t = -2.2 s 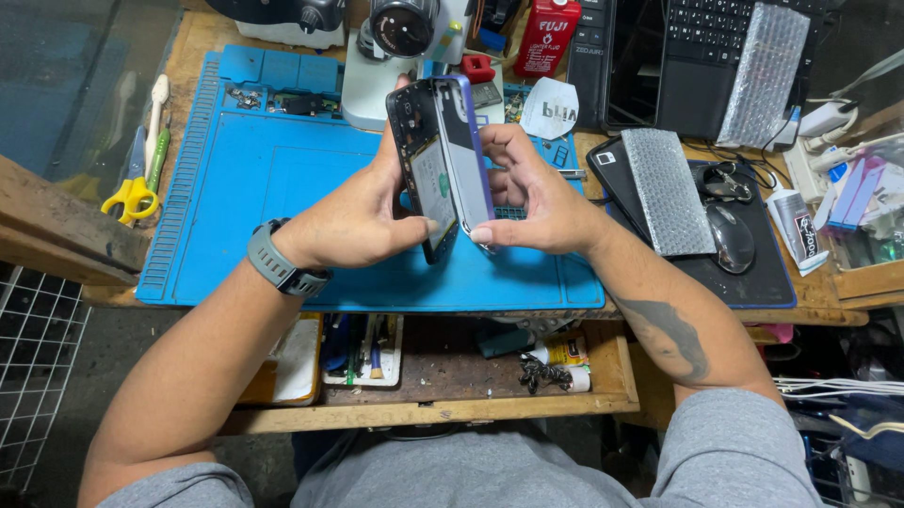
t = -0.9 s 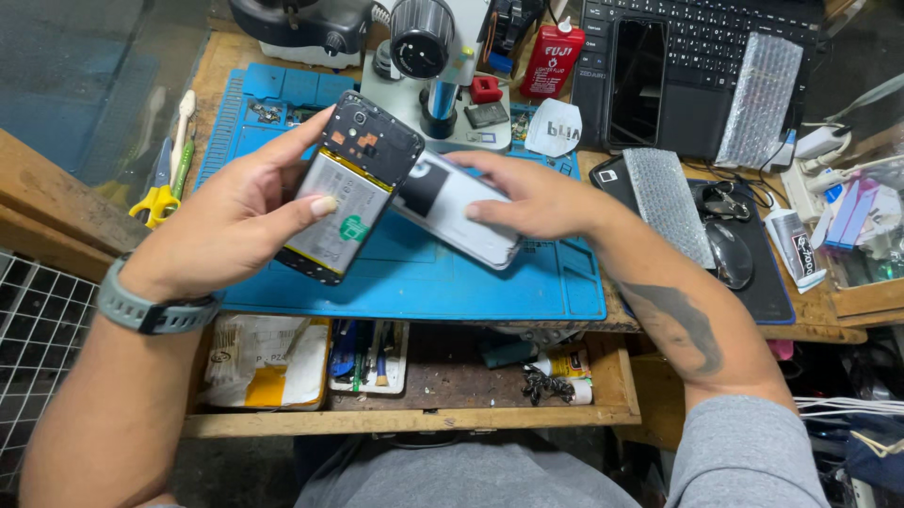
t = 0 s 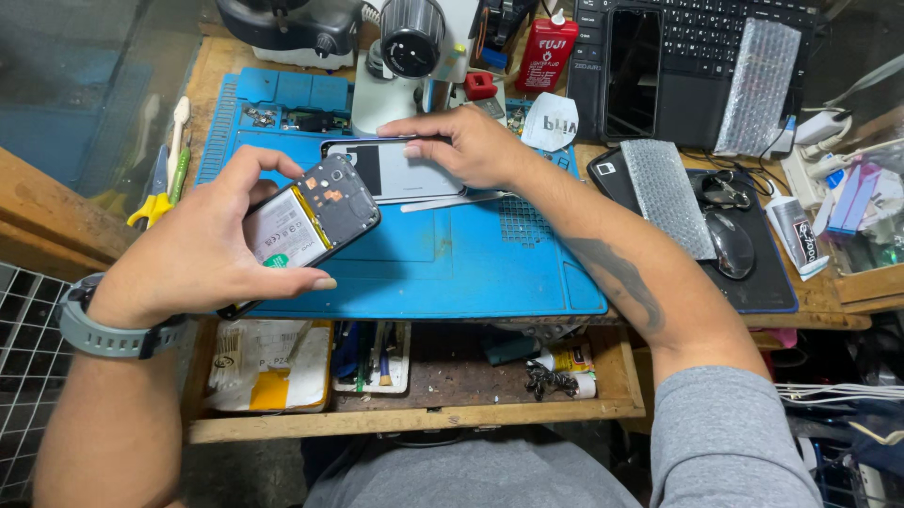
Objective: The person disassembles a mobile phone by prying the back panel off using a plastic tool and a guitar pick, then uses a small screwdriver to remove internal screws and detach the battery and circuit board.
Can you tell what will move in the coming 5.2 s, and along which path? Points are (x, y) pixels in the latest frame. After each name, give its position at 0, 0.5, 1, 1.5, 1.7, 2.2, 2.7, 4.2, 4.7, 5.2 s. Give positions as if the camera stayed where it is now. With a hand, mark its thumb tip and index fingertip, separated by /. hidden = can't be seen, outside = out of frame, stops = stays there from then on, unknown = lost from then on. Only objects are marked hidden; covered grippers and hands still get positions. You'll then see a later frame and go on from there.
phone body with exposed battery: (299, 230) (394, 254) (456, 260) (450, 256) (450, 256) (450, 256) (450, 256) (440, 261) stops
phone back cover: (394, 169) (400, 178) (400, 178) (400, 176) (393, 171) (386, 170) (344, 168) (326, 164) stops
small black and yellow screwdriver: hidden (486, 153) (486, 153) (486, 153) (486, 153) (486, 153) (488, 164) (446, 186) stops
left hand: (324, 286)/(304, 176) (394, 302)/(404, 215) (473, 299)/(486, 226) (384, 206)/(378, 136) (374, 198)/(365, 137) (366, 204)/(357, 142) (336, 193)/(334, 127) (434, 305)/(425, 210) (433, 303)/(427, 214) (425, 300)/(423, 221)
right hand: (405, 152)/(380, 129) (501, 108)/(492, 96) (472, 154)/(471, 132) (483, 146)/(483, 139) (458, 152)/(457, 144) (478, 144)/(473, 133) (492, 173)/(494, 162) (482, 211)/(486, 168) (475, 217)/(473, 184) (479, 215)/(472, 183)

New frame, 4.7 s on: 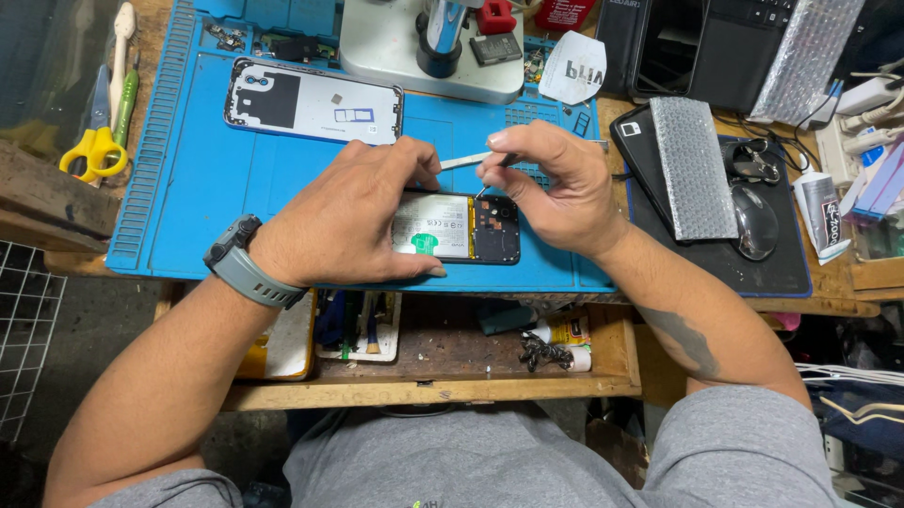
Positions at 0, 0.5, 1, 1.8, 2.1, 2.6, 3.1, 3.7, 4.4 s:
phone body with exposed battery: (446, 227) (442, 231) (427, 231) stops
small black and yellow screwdriver: (496, 172) (491, 170) (487, 173) (502, 158) (496, 161) (514, 149) (510, 168) stops
left hand: (436, 275)/(434, 172) (427, 272)/(428, 181) (434, 207)/(438, 169) (468, 209)/(467, 196) (466, 202)/(463, 193) (462, 200)/(453, 190) (349, 81)/(348, 67) (347, 124)/(348, 106) (468, 193)/(473, 179)
right hand: (490, 178)/(492, 139) (496, 177)/(492, 138) (489, 174)/(486, 130) (501, 171)/(502, 123) (496, 172)/(499, 123) (519, 154)/(539, 91) (507, 164)/(511, 123) (495, 181)/(510, 150) (510, 172)/(504, 141)

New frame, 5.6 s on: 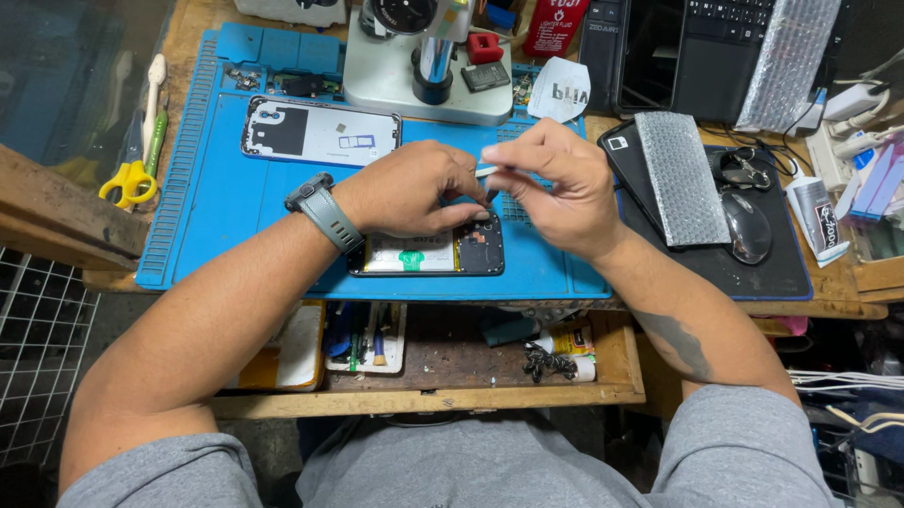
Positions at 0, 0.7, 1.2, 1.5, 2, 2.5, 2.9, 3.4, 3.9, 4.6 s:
small black and yellow screwdriver: (496, 189) (497, 184) (497, 178) (503, 176) (514, 167) (511, 181) (510, 177) (510, 184) (516, 180) (509, 174)
left hand: (477, 221)/(477, 209) (478, 223)/(480, 214) (477, 215)/(474, 207) (457, 211)/(475, 204) (474, 212)/(468, 203) (346, 138)/(326, 129) (412, 157)/(395, 152) (467, 208)/(473, 186) (480, 209)/(487, 194) (494, 219)/(485, 207)
right hand: (492, 184)/(484, 152) (498, 183)/(491, 151) (504, 175)/(489, 142) (509, 171)/(497, 143) (522, 162)/(521, 125) (513, 172)/(509, 148) (500, 192)/(503, 166) (511, 176)/(501, 147) (509, 189)/(502, 158) (512, 181)/(498, 145)

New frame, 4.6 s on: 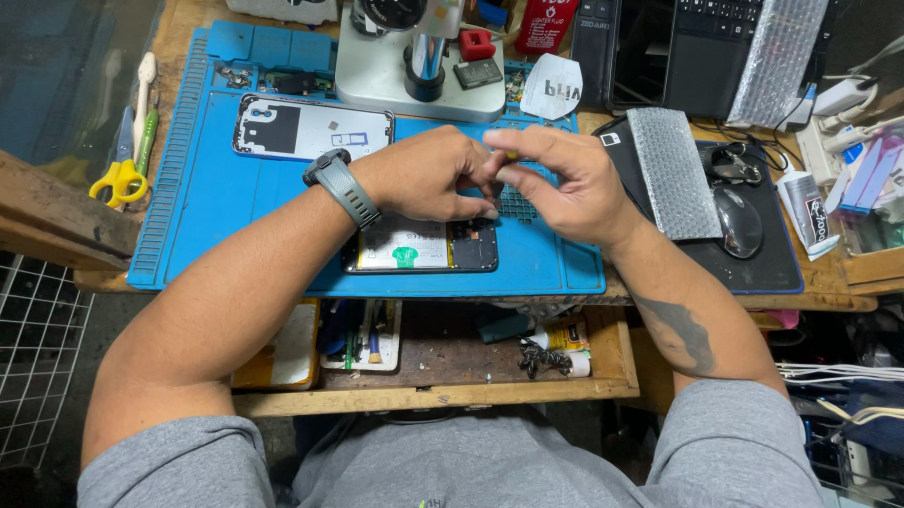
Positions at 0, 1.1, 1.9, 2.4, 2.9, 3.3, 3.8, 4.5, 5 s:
small black and yellow screwdriver: (501, 172) (503, 188) (496, 201) (491, 219) (490, 220) (491, 219) (495, 215) (496, 205) (516, 178)
left hand: (488, 217)/(479, 206) (400, 138)/(389, 132) (343, 144)/(328, 119) (386, 172)/(384, 152) (444, 216)/(444, 208) (452, 227)/(460, 215) (471, 246)/(482, 231) (480, 246)/(482, 236) (456, 207)/(456, 199)
right hand: (505, 180)/(490, 143) (502, 193)/(499, 155) (492, 215)/(490, 188) (494, 232)/(492, 212) (497, 227)/(485, 209) (496, 221)/(486, 202) (511, 229)/(497, 205) (508, 213)/(491, 187) (524, 177)/(524, 137)

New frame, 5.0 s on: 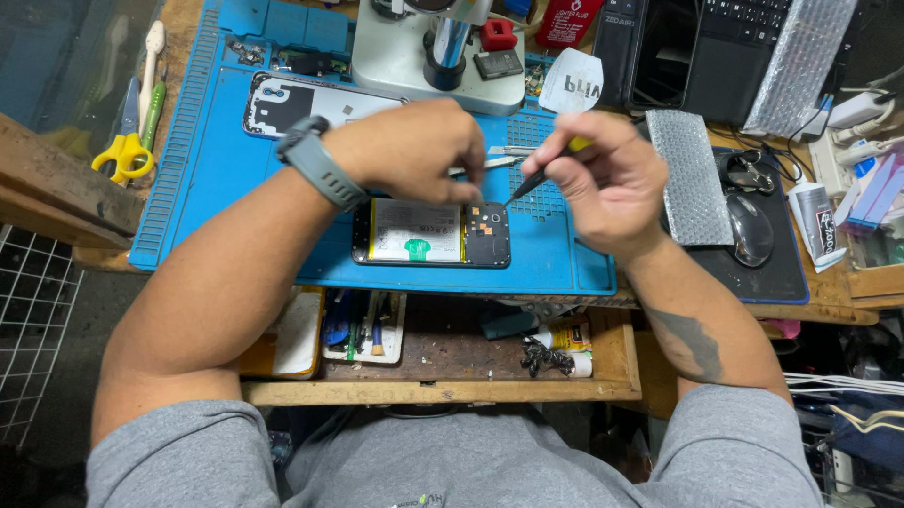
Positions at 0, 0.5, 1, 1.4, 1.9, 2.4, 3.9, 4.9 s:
small black and yellow screwdriver: (541, 172) (501, 198) (486, 217) (488, 216) (485, 222) (489, 220) (529, 192) (532, 191)
left hand: (472, 199)/(472, 191) (351, 99)/(354, 91) (348, 96)/(357, 88) (372, 127)/(373, 117) (455, 239)/(467, 227) (466, 244)/(469, 231) (358, 127)/(340, 96) (481, 215)/(495, 197)
right hand: (548, 172)/(553, 131) (500, 200)/(498, 168) (484, 226)/(482, 208) (495, 211)/(482, 189) (493, 234)/(490, 201) (494, 223)/(488, 194) (530, 180)/(527, 161) (537, 185)/(528, 158)

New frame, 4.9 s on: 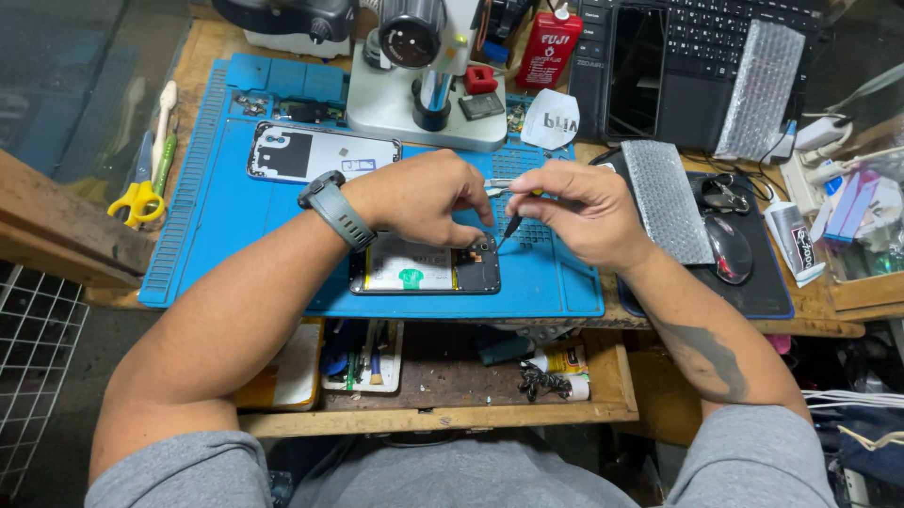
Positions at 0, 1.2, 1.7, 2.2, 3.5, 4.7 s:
small black and yellow screwdriver: (517, 219) (510, 228) (517, 212) (522, 229) (508, 242) (540, 224)
left hand: (471, 243)/(484, 226) (491, 262)/(500, 247) (495, 257)/(496, 248) (401, 177)/(384, 158) (476, 247)/(483, 237) (499, 270)/(504, 265)
right hand: (521, 213)/(511, 189) (517, 228)/(510, 196) (521, 215)/(513, 178) (524, 227)/(520, 190) (522, 238)/(506, 221) (546, 216)/(548, 186)

